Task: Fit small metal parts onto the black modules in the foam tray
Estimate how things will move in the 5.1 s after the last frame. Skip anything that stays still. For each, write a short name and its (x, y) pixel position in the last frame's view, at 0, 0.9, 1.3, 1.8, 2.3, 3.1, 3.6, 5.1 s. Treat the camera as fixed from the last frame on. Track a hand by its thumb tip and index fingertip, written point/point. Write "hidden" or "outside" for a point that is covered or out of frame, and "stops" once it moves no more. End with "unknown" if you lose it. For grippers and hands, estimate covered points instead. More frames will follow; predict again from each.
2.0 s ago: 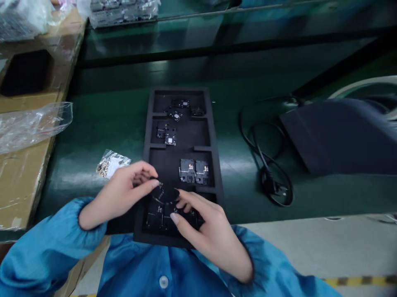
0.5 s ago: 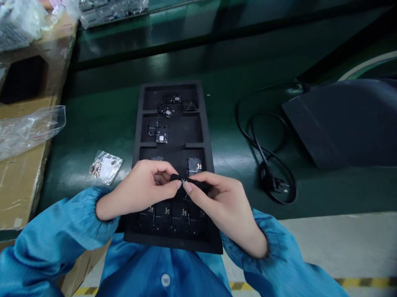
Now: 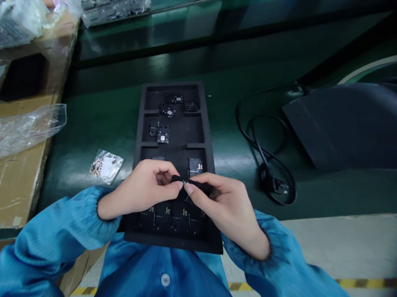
black module with gold contacts: (184, 188) (181, 189) (181, 190) (179, 196) (179, 171) (181, 165) stops
black module with gold contacts: (195, 167) (195, 167) (195, 167) (195, 167) (195, 167) (195, 188) (190, 190) (190, 188)
left hand: (182, 185)/(179, 189) (179, 185)/(176, 189) (178, 185)/(176, 190) (175, 186)/(173, 191) (184, 163)/(180, 159) (196, 183)/(196, 184) (186, 186)/(187, 191) (189, 184)/(187, 187)
right hand: (187, 184)/(185, 185) (184, 183)/(181, 188) (185, 185)/(182, 187) (185, 191)/(181, 187) (226, 207)/(220, 202) (201, 181)/(199, 181) (193, 185)/(193, 184) (196, 184)/(194, 181)

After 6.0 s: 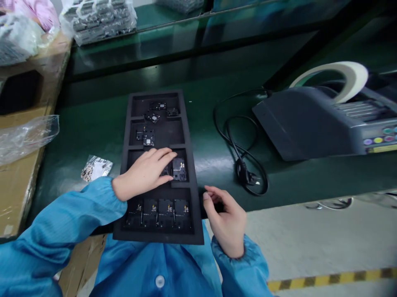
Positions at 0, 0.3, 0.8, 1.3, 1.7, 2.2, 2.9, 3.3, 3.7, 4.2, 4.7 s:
black module with gold contacts: (182, 214) (182, 214) (182, 214) (182, 214) (180, 218) (170, 214) (168, 214) (166, 215) (163, 216) (160, 219) (168, 225)
left hand: (168, 176)/(173, 155) (160, 177)/(164, 158) (148, 180)/(148, 155) (171, 211)/(170, 196) (180, 211)/(180, 207) (170, 210)/(171, 203) (170, 208)/(167, 205) (169, 210)/(165, 208) (168, 208)/(164, 207) (168, 208)/(162, 209) (177, 210)/(182, 210)
right hand: (207, 193)/(205, 187) (206, 194)/(204, 189) (206, 194)/(204, 189) (205, 194)/(203, 189) (206, 195)/(204, 189) (174, 207)/(169, 198) (174, 208)/(170, 202) (172, 209)/(169, 203) (173, 208)/(168, 202) (170, 209)/(166, 204) (215, 198)/(215, 189)

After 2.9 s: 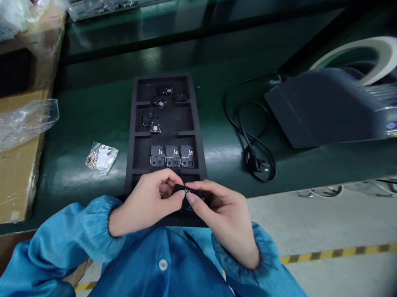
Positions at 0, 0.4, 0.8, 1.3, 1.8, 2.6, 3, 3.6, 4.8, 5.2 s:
black module with gold contacts: (188, 197) (188, 198) (187, 198) (186, 201) (187, 207) (194, 202) (193, 199) stops
black module with gold contacts: hidden hidden hidden hidden hidden hidden (175, 199) (184, 200) (181, 201) (174, 195)
left hand: (185, 193)/(181, 190) (184, 195)/(179, 193) (183, 193)/(178, 192) (182, 194)/(176, 194) (189, 196)/(194, 196) (186, 207)/(194, 191) (178, 207)/(185, 184) (183, 191)/(179, 192) (177, 197)/(177, 196) (173, 186)/(176, 185)
right hand: (190, 192)/(186, 186) (188, 194)/(184, 188) (189, 192)/(184, 187) (186, 193)/(181, 189) (230, 184)/(229, 175) (215, 194)/(212, 189) (215, 195)/(212, 189) (189, 199)/(185, 190) (182, 197)/(180, 199) (208, 190)/(207, 182)

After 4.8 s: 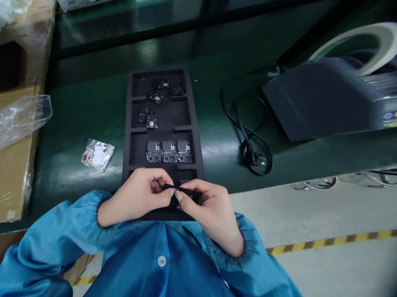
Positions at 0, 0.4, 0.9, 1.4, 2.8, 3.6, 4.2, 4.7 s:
black module with gold contacts: (177, 196) (170, 190) (172, 193) stops
black module with gold contacts: hidden hidden hidden (157, 193) (165, 196) stops
left hand: (173, 192)/(173, 191) (169, 181)/(173, 181) (175, 185)/(176, 183) (154, 194)/(156, 181) (164, 192)/(164, 195) (163, 189)/(164, 192) (163, 189)/(164, 194) (161, 185)/(162, 187)
right hand: (178, 192)/(176, 193) (204, 184)/(203, 177) (203, 187)/(201, 182) (203, 186)/(199, 181) (168, 191)/(167, 193) (168, 188)/(167, 193) (168, 189)/(167, 192) (170, 187)/(168, 184)

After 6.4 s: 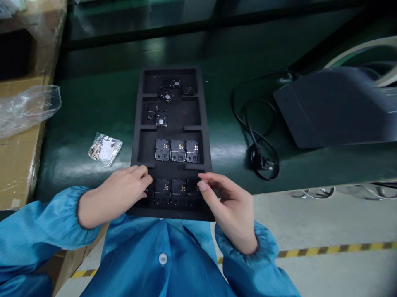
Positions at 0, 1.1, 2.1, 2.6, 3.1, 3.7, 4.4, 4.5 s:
black module with gold contacts: (148, 192) (171, 186) (172, 187) (173, 184) (171, 190) (152, 166) (145, 190) (144, 193)
left hand: (142, 189)/(147, 185) (169, 182)/(168, 180) (168, 182)/(167, 182) (170, 180)/(169, 180) (168, 184)/(167, 184) (143, 165)/(145, 162) (141, 183)/(142, 181) (145, 180)/(145, 177)
right hand: (202, 182)/(199, 176) (173, 180)/(172, 179) (173, 180)/(172, 181) (175, 176)/(174, 177) (173, 179)/(171, 183) (160, 168)/(157, 157) (200, 143)/(203, 128) (199, 143)/(201, 127)

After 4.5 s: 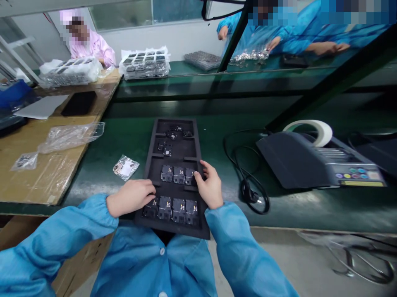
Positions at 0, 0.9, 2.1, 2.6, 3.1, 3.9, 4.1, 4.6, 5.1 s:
black module with white square chip: (167, 150) (167, 150) (138, 157) (136, 163) (136, 159) (116, 180) (113, 187) stops
left hand: (154, 194)/(154, 193) (168, 156)/(171, 142) (140, 167)/(141, 167) (139, 165)/(143, 162) (137, 164)/(138, 161) (120, 185)/(121, 187) (115, 191)/(115, 194) (130, 166)/(131, 167) (127, 164)/(127, 165)
right hand: (198, 172)/(200, 161) (197, 172)/(198, 163) (150, 158)/(151, 161) (143, 169)/(146, 174) (147, 162)/(148, 168) (141, 178)/(139, 173) (139, 169)/(136, 169) (139, 164)/(138, 165) (131, 161)/(133, 168)

